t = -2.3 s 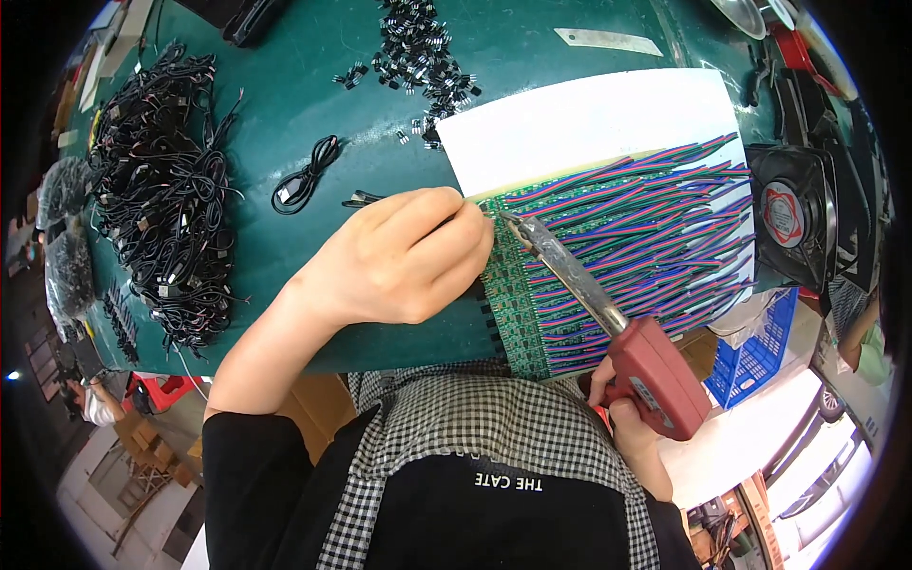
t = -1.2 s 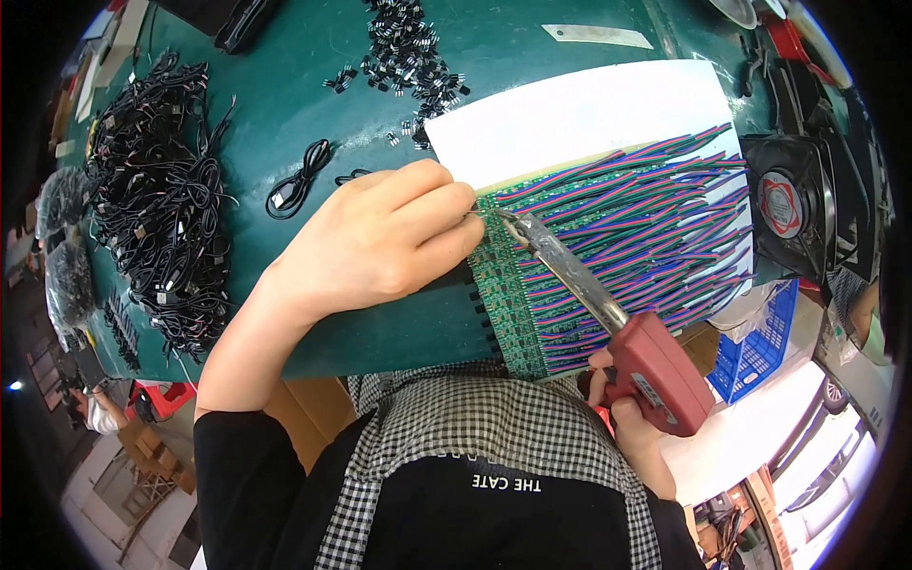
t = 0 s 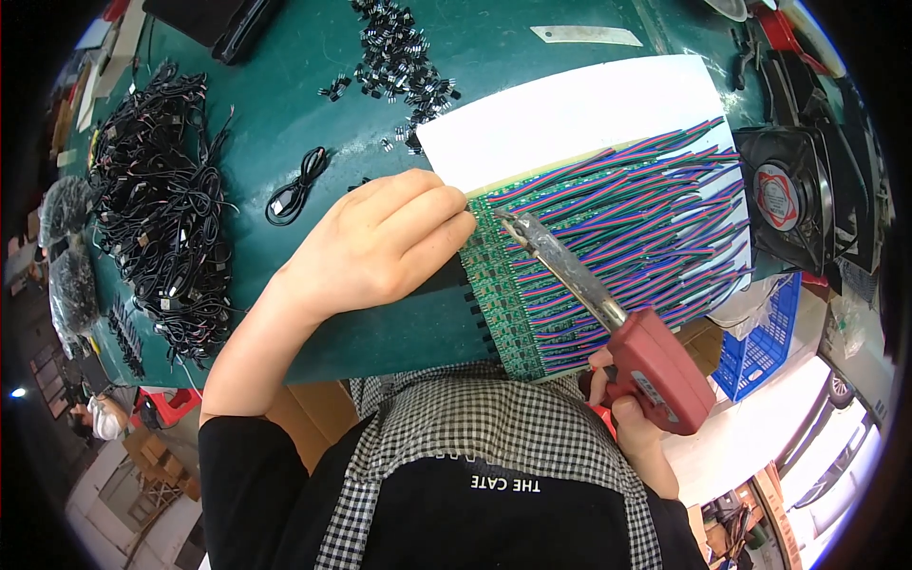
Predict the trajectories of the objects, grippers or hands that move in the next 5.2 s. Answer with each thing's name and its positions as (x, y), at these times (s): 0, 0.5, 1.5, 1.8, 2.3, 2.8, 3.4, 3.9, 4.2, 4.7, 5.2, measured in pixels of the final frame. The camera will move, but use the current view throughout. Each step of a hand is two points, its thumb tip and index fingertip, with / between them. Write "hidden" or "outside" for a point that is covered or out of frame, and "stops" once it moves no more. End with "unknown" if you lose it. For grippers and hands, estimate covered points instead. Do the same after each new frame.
red soldering gun: (644, 352) (632, 355) (667, 349) (664, 349) (660, 345) (673, 339) (656, 339) (657, 330) (652, 342) (642, 361) (635, 358)
coiled black USB cable: (361, 184) (371, 200) (360, 210) (399, 229) stops
coiled black USB cable: (296, 187) (296, 187) (296, 187) (292, 173) (496, 351) (512, 423) (502, 365) (510, 377) (491, 373) (454, 257) (449, 255)
left hand: (434, 241)/(455, 214) (438, 258)/(465, 234) (452, 252)/(470, 229) (321, 164)/(318, 145) (528, 355)/(533, 345) (566, 416)/(562, 420) (543, 374)/(542, 365) (550, 382)/(547, 366) (534, 376)/(535, 368) (460, 236)/(457, 230) (465, 238)/(455, 233)
right hand: (601, 403)/(620, 328) (579, 394)/(596, 351) (634, 404)/(630, 337) (637, 405)/(630, 340) (565, 403)/(614, 323) (594, 406)/(614, 353) (566, 389)/(595, 346) (566, 384)/(595, 338) (568, 386)/(594, 343) (585, 407)/(609, 329) (572, 405)/(605, 330)

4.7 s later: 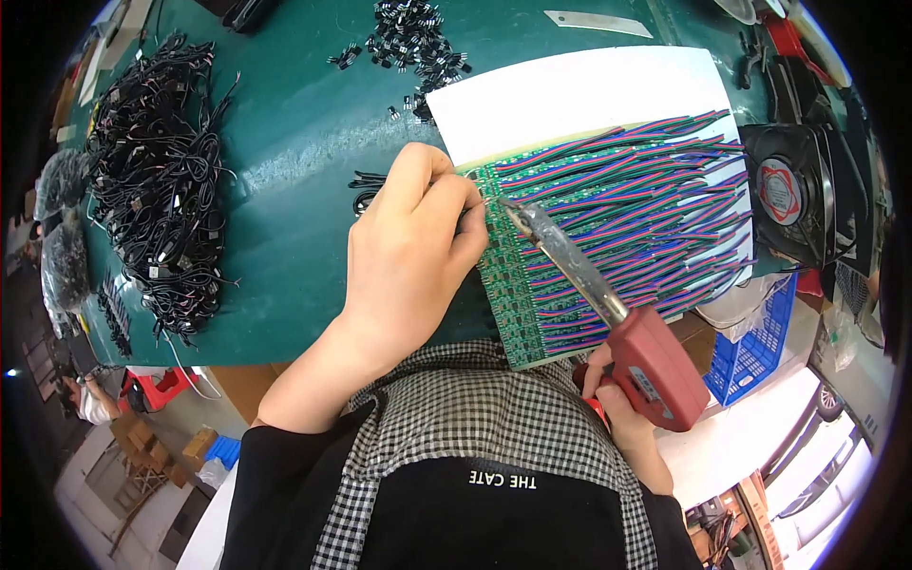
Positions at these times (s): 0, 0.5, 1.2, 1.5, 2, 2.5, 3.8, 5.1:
red soldering gun: (644, 349) (636, 347) (649, 354) (639, 357) (632, 359) (677, 347) (643, 357) (638, 365)
coiled black USB cable: (459, 228) (453, 226) (445, 224) (455, 226) (462, 223) hidden (381, 204) (381, 204)
coiled black USB cable: hidden hidden hidden hidden hidden (180, 164) (487, 217) (490, 226)
left hand: (466, 209)/(464, 200) (470, 210)/(461, 204) (461, 215)/(456, 203) (468, 222)/(471, 208) (467, 220)/(469, 206) (479, 203)/(467, 190) (465, 251)/(483, 227) (462, 259)/(481, 232)
right hand: (585, 394)/(610, 317) (571, 394)/(606, 317) (617, 403)/(599, 343) (589, 407)/(618, 318) (571, 390)/(601, 330) (651, 400)/(636, 336) (610, 406)/(607, 338) (590, 411)/(612, 333)

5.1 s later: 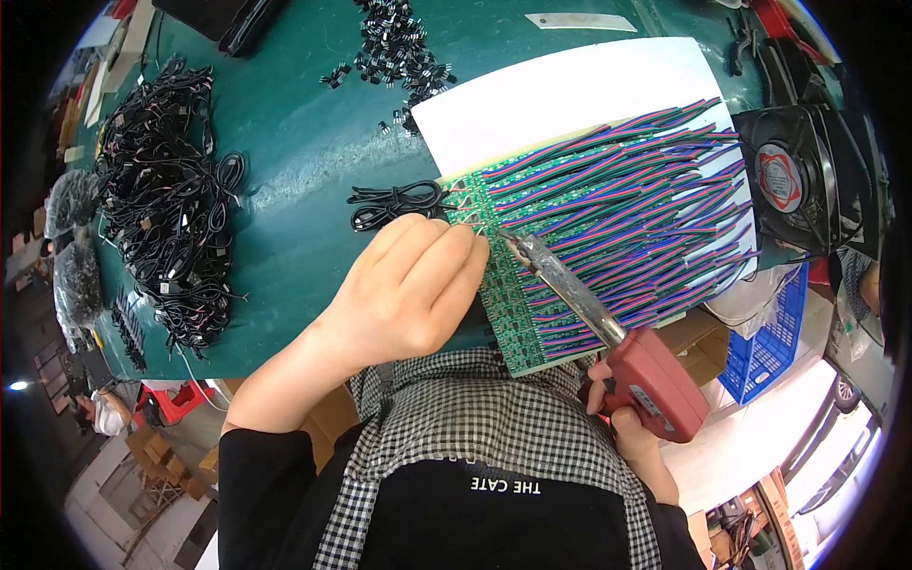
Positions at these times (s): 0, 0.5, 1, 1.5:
right hand: (594, 415)/(616, 335) (579, 414)/(595, 368) (579, 406)/(601, 345) (577, 412)/(600, 350)

